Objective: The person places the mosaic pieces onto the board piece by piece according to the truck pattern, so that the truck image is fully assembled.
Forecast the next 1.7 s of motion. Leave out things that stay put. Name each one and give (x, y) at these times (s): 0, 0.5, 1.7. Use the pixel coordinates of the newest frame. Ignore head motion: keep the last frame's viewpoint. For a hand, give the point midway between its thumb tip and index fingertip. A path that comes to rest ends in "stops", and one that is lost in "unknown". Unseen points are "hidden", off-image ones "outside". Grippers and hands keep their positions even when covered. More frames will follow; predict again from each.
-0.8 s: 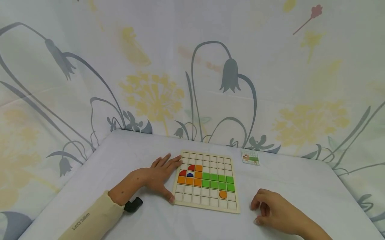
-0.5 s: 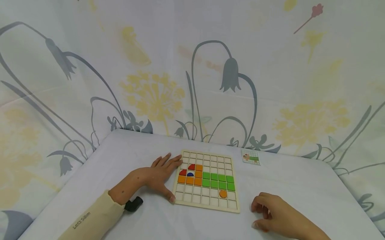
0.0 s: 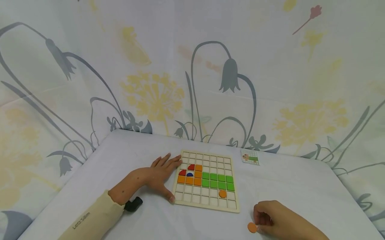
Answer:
orange round mosaic piece: (252, 227) (241, 225) hidden
right hand: (257, 226) (240, 225) unknown

